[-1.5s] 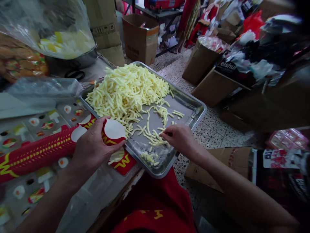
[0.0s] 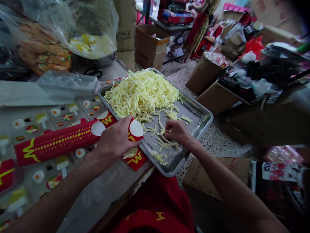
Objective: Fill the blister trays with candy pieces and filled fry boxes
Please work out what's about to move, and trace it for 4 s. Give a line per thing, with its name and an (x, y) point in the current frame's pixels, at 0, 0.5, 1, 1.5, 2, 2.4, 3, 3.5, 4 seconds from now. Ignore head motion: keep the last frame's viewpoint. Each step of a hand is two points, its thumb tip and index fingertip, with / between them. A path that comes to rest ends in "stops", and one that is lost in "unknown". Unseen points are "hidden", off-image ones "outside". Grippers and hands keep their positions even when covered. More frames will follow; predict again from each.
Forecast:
red fry box with yellow W: (136, 131) (154, 126) (155, 108) (142, 113) (129, 119) (133, 127) (159, 123) (165, 114) (142, 118)
handful of pale yellow candy fries: (165, 134) (172, 131) hidden hidden hidden hidden hidden hidden hidden
left hand: (140, 139)/(134, 117) (154, 138)/(157, 118) (160, 117)/(158, 105) (149, 124)/(142, 104) (138, 130)/(130, 108) (139, 136)/(132, 113) (163, 132)/(160, 120) (174, 124)/(170, 105) (150, 129)/(142, 107)
right hand: (167, 132)/(167, 131) (173, 133)/(173, 133) (160, 107)/(155, 107) (167, 133)/(168, 133) (160, 134)/(159, 134) (153, 134)/(151, 137) (162, 125)/(156, 126) (169, 116)/(166, 119) (164, 143)/(165, 142)

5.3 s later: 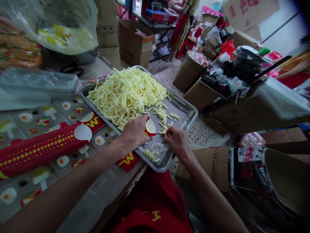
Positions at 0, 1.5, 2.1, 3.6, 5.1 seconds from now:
red fry box with yellow W: (150, 127) (152, 130) (142, 124) (111, 174) (96, 183)
left hand: (149, 137)/(149, 118) (154, 138)/(155, 130) (148, 131)/(147, 123) (97, 213)/(76, 191) (86, 146)/(81, 128)
right hand: (168, 135)/(167, 135) (155, 134)/(153, 133) (146, 129)/(145, 121) (114, 169)/(112, 167) (81, 135)/(86, 138)

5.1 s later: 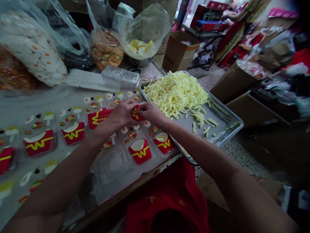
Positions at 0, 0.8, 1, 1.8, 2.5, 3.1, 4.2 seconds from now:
red fry box with yellow W: (138, 113) (175, 124) (180, 123) (185, 125) (188, 119) (191, 119) (202, 126)
left hand: (141, 122)/(140, 109) (178, 131)/(176, 113) (181, 130)/(181, 110) (187, 133)/(184, 115) (188, 122)/(189, 116) (193, 127)/(193, 110) (199, 128)/(203, 122)
right hand: (140, 113)/(141, 116) (223, 119)/(220, 119) (215, 120)/(215, 120) (199, 128)/(201, 131) (191, 120)/(190, 118) (205, 118)/(209, 117) (209, 128)/(202, 129)

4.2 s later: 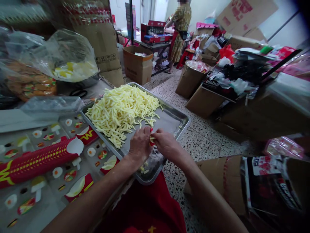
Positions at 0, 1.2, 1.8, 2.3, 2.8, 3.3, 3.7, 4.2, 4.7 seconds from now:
red fry box with yellow W: (152, 137) (141, 138) (145, 139) (139, 144) (138, 136) (133, 149) (86, 196) (49, 229) (49, 228)
left hand: (150, 140)/(151, 133) (144, 146)/(138, 130) (150, 148)/(145, 132) (143, 148)/(142, 136) (147, 146)/(137, 129) (136, 151)/(133, 137) (100, 200)/(72, 178) outside (36, 222)/(30, 196)
right hand: (156, 139)/(151, 141) (157, 125)/(156, 124) (150, 140)/(145, 138) (141, 146)/(140, 146) (152, 124)/(153, 126) (127, 147)/(126, 154) (78, 216)/(69, 210) (43, 218)/(44, 222) (66, 159)/(75, 161)

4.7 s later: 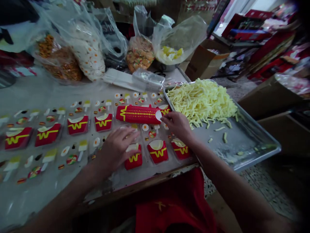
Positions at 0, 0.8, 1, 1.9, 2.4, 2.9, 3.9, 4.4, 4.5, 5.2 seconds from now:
red fry box with yellow W: (158, 116) (176, 119) (180, 123) (195, 118) (194, 126) (197, 125) (219, 150) (212, 130) (209, 128) (201, 125)
left hand: (139, 149)/(141, 132) (176, 126)/(179, 109) (182, 128)/(181, 114) (197, 126)/(200, 106) (195, 133)/(198, 114) (199, 131)/(200, 112) (217, 154)/(222, 146) (216, 142)/(218, 121) (213, 139)/(214, 119) (200, 132)/(201, 117)
right hand: (159, 120)/(160, 124) (179, 123)/(177, 125) (194, 131)/(192, 134) (229, 131)/(226, 131) (221, 144)/(219, 144) (216, 139)/(217, 140) (226, 154)/(219, 151) (234, 129)/(229, 127) (230, 128)/(227, 129) (216, 130)/(213, 128)

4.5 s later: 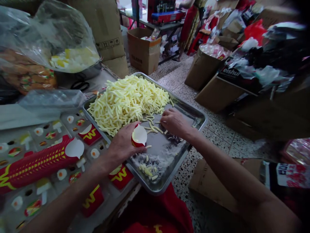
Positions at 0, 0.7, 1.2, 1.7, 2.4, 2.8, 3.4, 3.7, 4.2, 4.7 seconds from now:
red fry box with yellow W: (139, 137) (135, 135) (151, 133) (149, 135) (128, 141) (138, 145) (137, 145) (147, 140) (142, 140) outside
left hand: (147, 148)/(141, 123) (137, 142)/(132, 125) (152, 136)/(150, 127) (149, 138)/(153, 130) (135, 148)/(129, 128) (145, 155)/(140, 131) (144, 155)/(140, 131) (149, 149)/(147, 129) (144, 143)/(141, 130) (83, 229)/(40, 213)
right hand: (165, 121)/(163, 124) (153, 132)/(149, 131) (153, 135)/(149, 137) (148, 143)/(147, 139) (151, 123)/(150, 124) (174, 131)/(168, 131) (166, 132)/(155, 134) (162, 128)/(160, 127) (145, 140)/(143, 145) outside

